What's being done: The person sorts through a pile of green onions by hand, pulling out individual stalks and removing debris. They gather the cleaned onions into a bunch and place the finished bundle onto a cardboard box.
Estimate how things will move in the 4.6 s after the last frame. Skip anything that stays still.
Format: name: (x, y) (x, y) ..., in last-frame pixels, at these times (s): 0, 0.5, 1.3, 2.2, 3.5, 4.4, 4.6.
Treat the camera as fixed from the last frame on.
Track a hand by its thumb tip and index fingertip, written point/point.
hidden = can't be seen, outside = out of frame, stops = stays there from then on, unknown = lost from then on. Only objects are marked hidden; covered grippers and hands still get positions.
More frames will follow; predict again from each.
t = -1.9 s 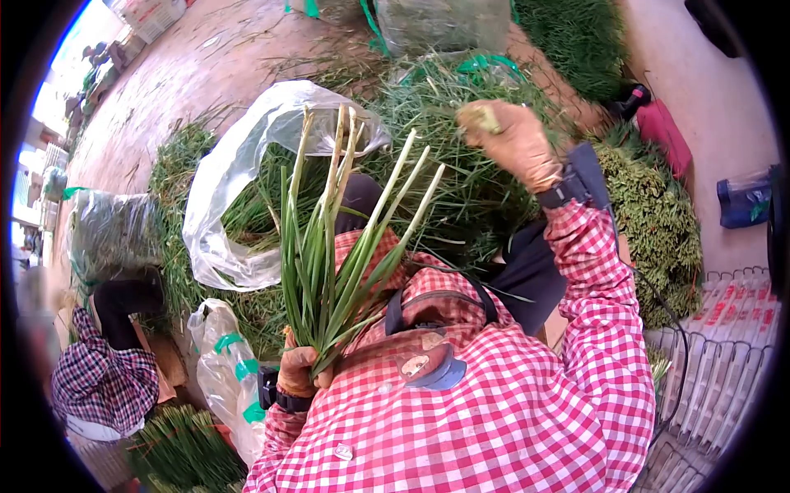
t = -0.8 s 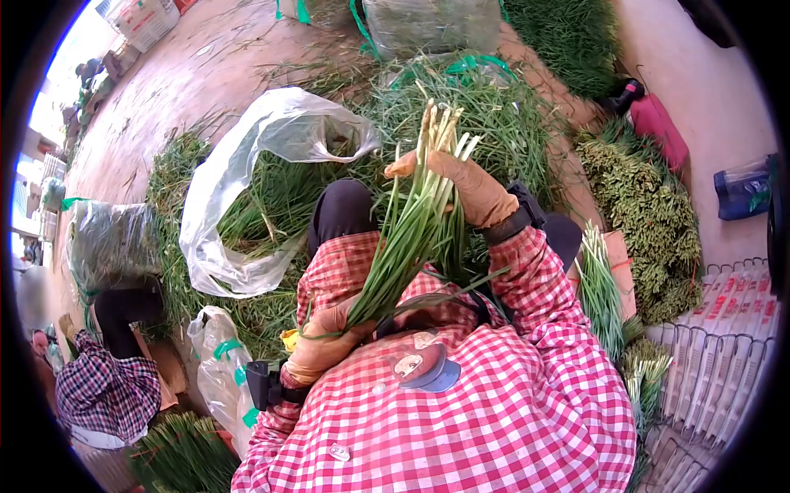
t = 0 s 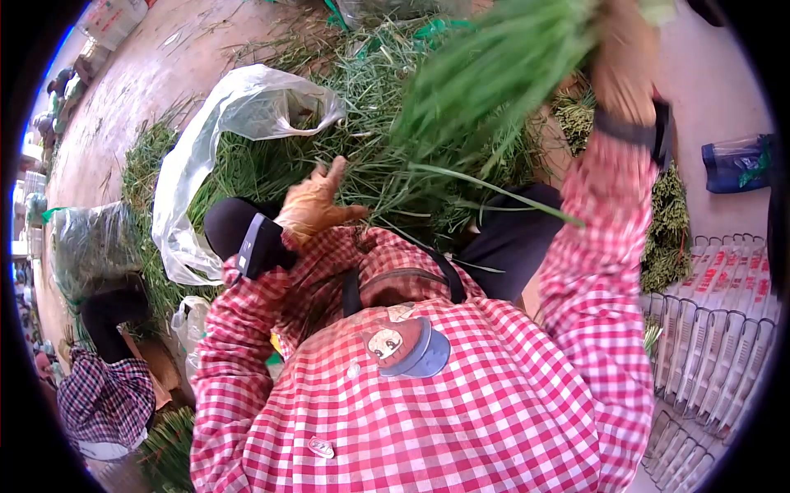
bunch of green onions: (506, 68) (373, 93) (374, 191) (443, 162) (290, 184) (598, 239) (635, 266)
left hand: (360, 211)/(349, 162) (203, 88)/(224, 40) (416, 211)/(415, 206) (200, 111)/(208, 104) (134, 157)/(137, 137) (272, 52)/(290, 42) (280, 86)/(298, 69)
right hand: outside (306, 52)/(334, 25) outside (497, 260)/(442, 223) (568, 187)/(573, 152) (609, 281)/(617, 254) (630, 282)/(647, 252)

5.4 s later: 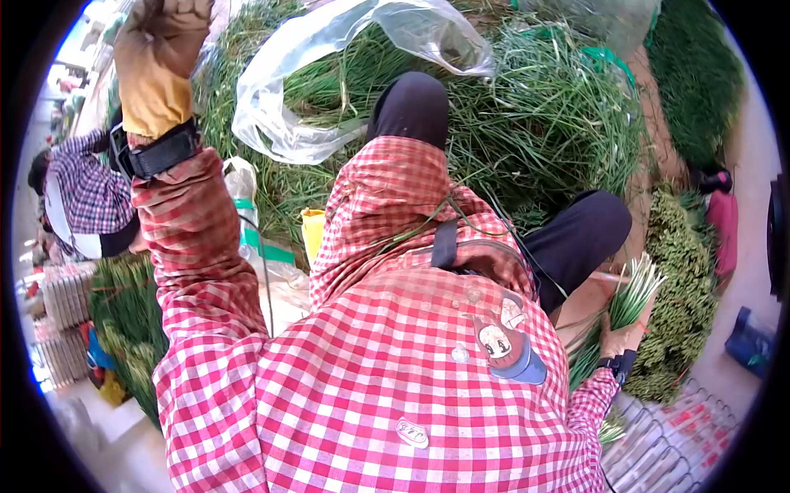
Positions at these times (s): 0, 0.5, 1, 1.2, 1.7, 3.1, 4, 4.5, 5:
large clear plastic bag: (339, 62) (343, 53) (367, 55) (360, 63) (374, 93) stops
bunch of green onions: hidden hidden hidden hidden (297, 78) (358, 43) (324, 63) (347, 45) (362, 38)
left hand: (142, 10)/outside (286, 135)/(298, 129) (276, 42)/(285, 47) (268, 40)/(277, 45) (323, 156)/(325, 140) (298, 107)/(300, 84) (346, 77)/(356, 76) (319, 66)/(309, 72) (334, 58)/(332, 45)
right hand: (608, 314)/(643, 309) (605, 160)/(618, 141) (356, 76)/(335, 69) (342, 81)/(326, 80) (297, 78)/(308, 78) (384, 37)/(380, 32) (335, 67)/(335, 24) (360, 27)/(369, 15) (381, 23)/(386, 8)

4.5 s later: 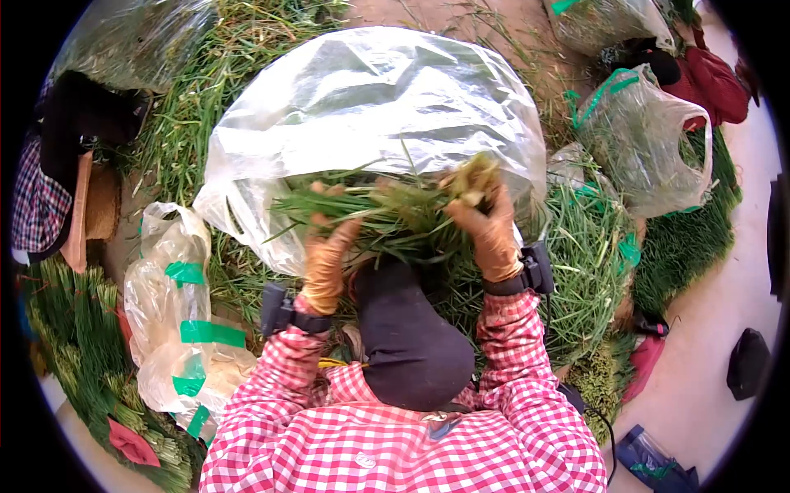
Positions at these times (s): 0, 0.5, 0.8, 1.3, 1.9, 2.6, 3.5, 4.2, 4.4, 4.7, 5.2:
bunch of green onions: (413, 210) (441, 217) (408, 221) (518, 321) (572, 323) (555, 383) (599, 393) (596, 438) (620, 463) outside (504, 425)
handful of loose green leaves: hidden hidden hidden hidden hidden (366, 232) (330, 106) (335, 152) (378, 214) stops
left hand: (361, 223)/(335, 191) (393, 241)/(393, 203) (458, 256)/(468, 223) (406, 250)/(398, 195) (405, 248)/(411, 201) (431, 290)/(451, 245) (322, 141)/(345, 111) (356, 123)/(360, 103) (468, 194)/(470, 173) outside/(633, 474) (454, 462)/(469, 434)
right hand: (449, 207)/(464, 172) (478, 218)/(493, 181) (455, 244)/(475, 197) (544, 362)/(560, 328) (651, 346)/(654, 323) (603, 430)/(600, 405) (658, 413)/(660, 408) (639, 453)/(638, 446) (651, 483)/(659, 470) outside/(620, 487) (623, 401)/(617, 402)

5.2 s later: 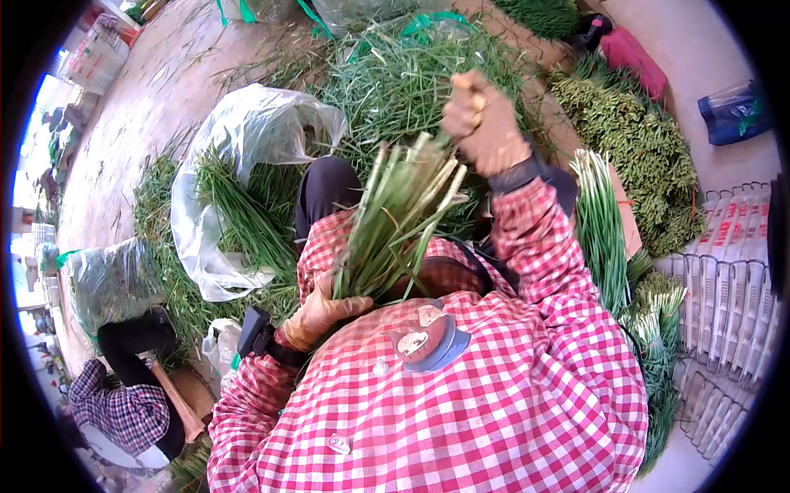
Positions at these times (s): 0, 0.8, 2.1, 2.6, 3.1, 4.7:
bunch of green onions: (389, 228) (385, 245) (348, 251) (332, 246) (335, 250) hidden
left hand: (369, 301)/(376, 267) (341, 304)/(350, 278) (306, 292)/(324, 271) (300, 283)/(323, 265) (299, 278)/(326, 262) unknown
right hand: (477, 70)/(462, 79) (392, 135)/(395, 131) (318, 209)/(311, 200) (379, 190)/(384, 169) (442, 95)/(443, 87) (339, 260)/(355, 270)

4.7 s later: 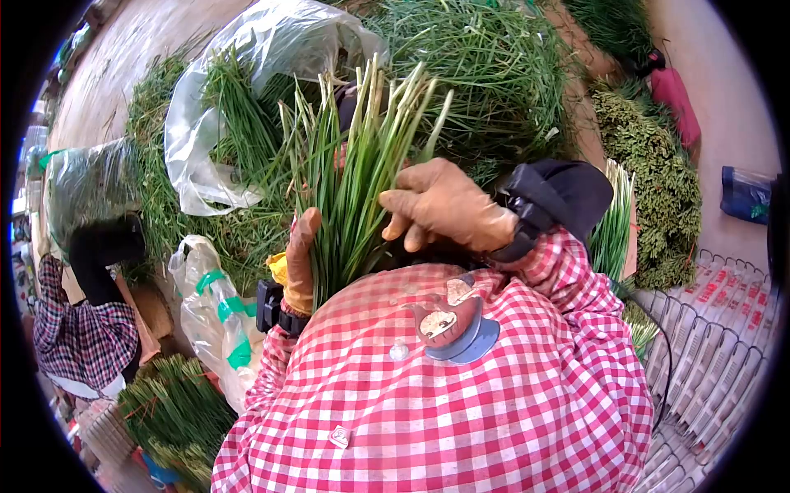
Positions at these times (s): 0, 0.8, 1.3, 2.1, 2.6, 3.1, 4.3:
bunch of green onions: hidden (365, 184) (367, 180) (383, 183) (384, 184) (378, 185) (422, 189)
right hand: (381, 198)/(394, 215) (551, 70)/(559, 67) (391, 192)/(393, 169) (545, 65)/(556, 19) (543, 50)/(534, 34) (449, 152)/(443, 151) (428, 117)/(407, 44)

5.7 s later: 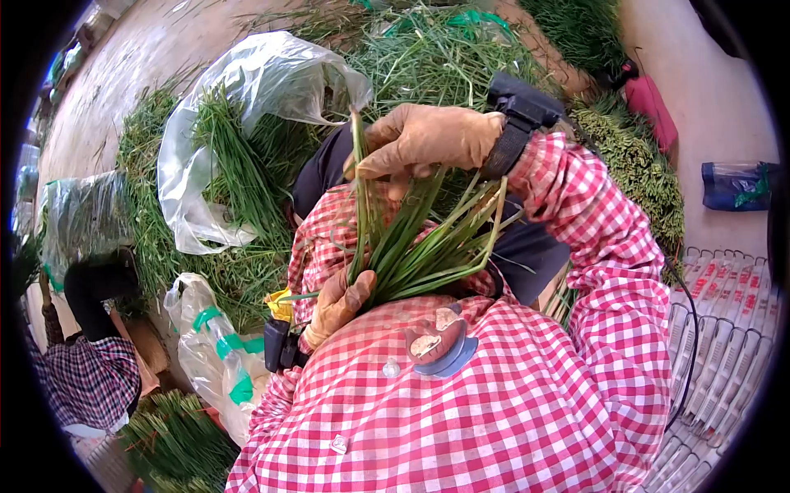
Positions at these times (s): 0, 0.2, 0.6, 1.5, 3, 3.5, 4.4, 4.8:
bunch of green onions: (413, 240) (412, 243) (420, 235) (417, 237) (400, 201) (365, 221) (367, 220) (360, 220)
left hand: (352, 280)/(361, 256) (359, 274)/(365, 259) (367, 280)/(376, 248) (365, 273)/(367, 232) (394, 244)/(387, 206) (369, 282)/(367, 245) (367, 279)/(363, 257) (365, 275)/(361, 252)
right hand: (365, 171)/(353, 160) (349, 171)/(341, 184) outside (427, 138)/(419, 127) (454, 135)/(359, 165) (485, 63)/(470, 53) (412, 198)/(422, 212) (561, 140)/(536, 131)

